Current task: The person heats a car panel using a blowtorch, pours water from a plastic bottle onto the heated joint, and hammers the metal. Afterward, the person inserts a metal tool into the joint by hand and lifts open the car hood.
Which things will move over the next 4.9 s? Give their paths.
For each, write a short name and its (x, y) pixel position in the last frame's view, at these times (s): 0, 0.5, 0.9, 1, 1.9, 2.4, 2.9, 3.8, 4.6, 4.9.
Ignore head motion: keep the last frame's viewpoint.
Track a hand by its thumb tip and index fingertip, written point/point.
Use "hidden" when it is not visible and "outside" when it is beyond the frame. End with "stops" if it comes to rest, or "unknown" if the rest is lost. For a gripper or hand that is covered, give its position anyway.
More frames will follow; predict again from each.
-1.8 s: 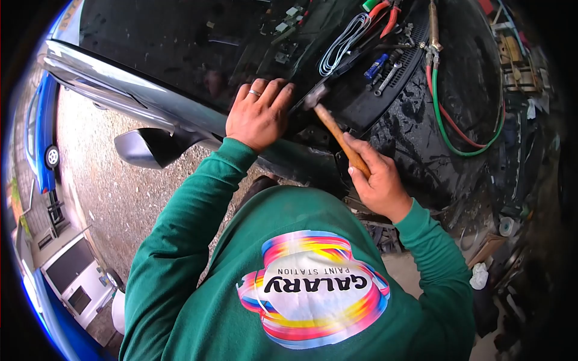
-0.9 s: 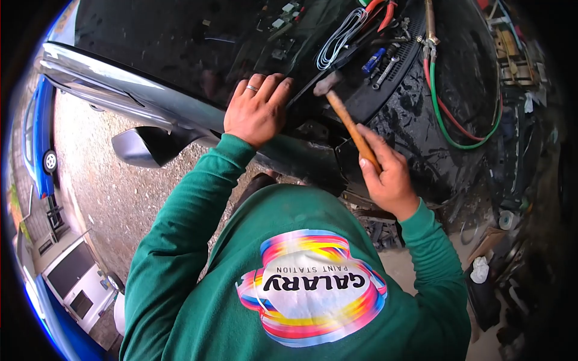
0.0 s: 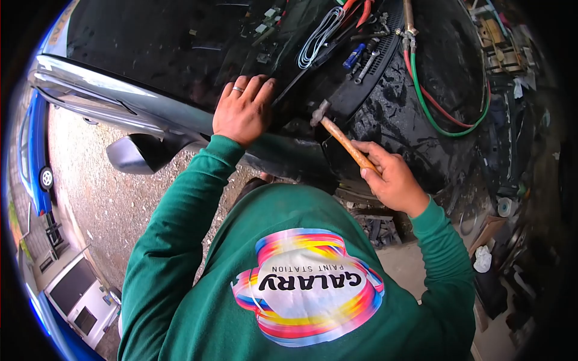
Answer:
wooden-handled ball-peen hammer: (343, 141) (397, 154) (419, 214) (417, 226) (363, 240) (307, 199) (318, 197) (307, 220) (279, 261) (285, 271)
left hand: (264, 102)/(273, 82) (264, 101)/(272, 79) (295, 115)/(303, 103) (311, 127)/(318, 115) (342, 181)/(380, 163) (370, 164)/(395, 148) (364, 165)/(383, 150) (359, 176)/(384, 162) (363, 196)/(403, 191) (395, 199)/(429, 192)
right hand: (367, 174)/(353, 147) (392, 195)/(404, 153) (405, 241)/(422, 216) (403, 250)/(420, 228) (358, 254)/(359, 252) (296, 207)/(295, 207) (302, 205)/(300, 207) (296, 226)/(291, 224) (271, 262)/(268, 262) (276, 271)/(276, 272)

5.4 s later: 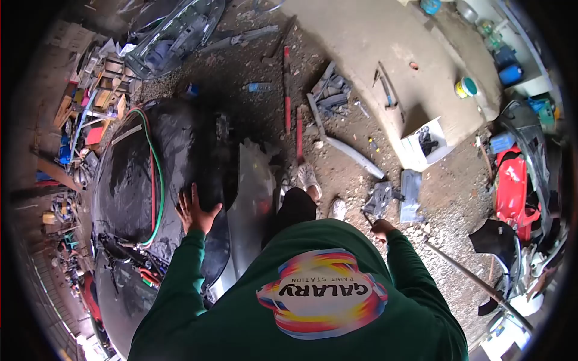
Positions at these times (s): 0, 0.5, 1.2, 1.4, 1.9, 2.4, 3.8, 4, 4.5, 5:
wooden-handled ball-peen hammer: (369, 221) (374, 133) (313, 69) (296, 50) hidden hidden hidden hidden hidden hidden
blowtorch with red and green hoses: (124, 243) (124, 243) (124, 243) (124, 243) (124, 243) (141, 242) (44, 111) (60, 97) (76, 75) (82, 52)
left hand: (220, 206)/(192, 183) (215, 202)/(187, 180) (194, 194)/(173, 190) (183, 175)/(169, 179) (147, 173)/(143, 188) (149, 242)/(162, 256) (42, 101)/(41, 105) (59, 92)/(57, 91) (73, 81)/(72, 80) (49, 100)/(48, 104)
right hand: (370, 230)/(371, 233) (386, 154)/(390, 150) (312, 71)/(310, 71) (295, 49)/(295, 48) (237, 28)/(241, 28) (217, 19)/(220, 18) (143, 37)/(145, 38) (108, 51)/(111, 54) (77, 75)/(77, 77) (78, 58)/(79, 58)

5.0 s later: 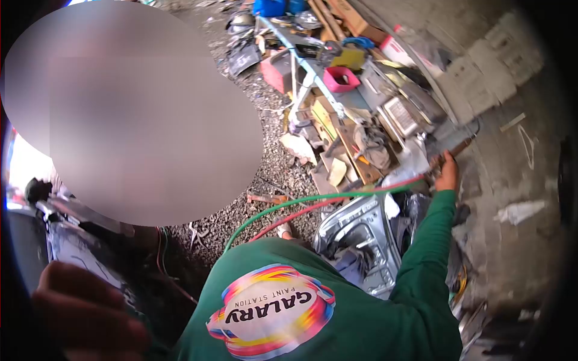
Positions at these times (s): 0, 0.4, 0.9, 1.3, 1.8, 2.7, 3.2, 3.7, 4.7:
blowtorch with red and green hoses: (450, 155) (410, 138) (390, 154) hidden hidden (209, 234) (179, 272) hidden hidden
black car hood: (99, 262) (99, 262) (99, 262) (99, 262) (99, 262) (99, 262) (99, 262) (99, 262) (120, 339)
left hand: (144, 357)/(102, 332) (377, 136)/(373, 112) (283, 190)/(274, 187) (266, 275)/(262, 287) (248, 306)/(246, 314) (203, 349)/(204, 348) outside outside outside
right hand: (445, 149)/(441, 150) (405, 144)/(406, 145) (387, 154)/(390, 156) (340, 156)/(342, 154) (305, 172)/(306, 167) (198, 251)/(196, 239) (185, 274)/(184, 263) (197, 202)/(201, 191) (137, 302)/(143, 294)

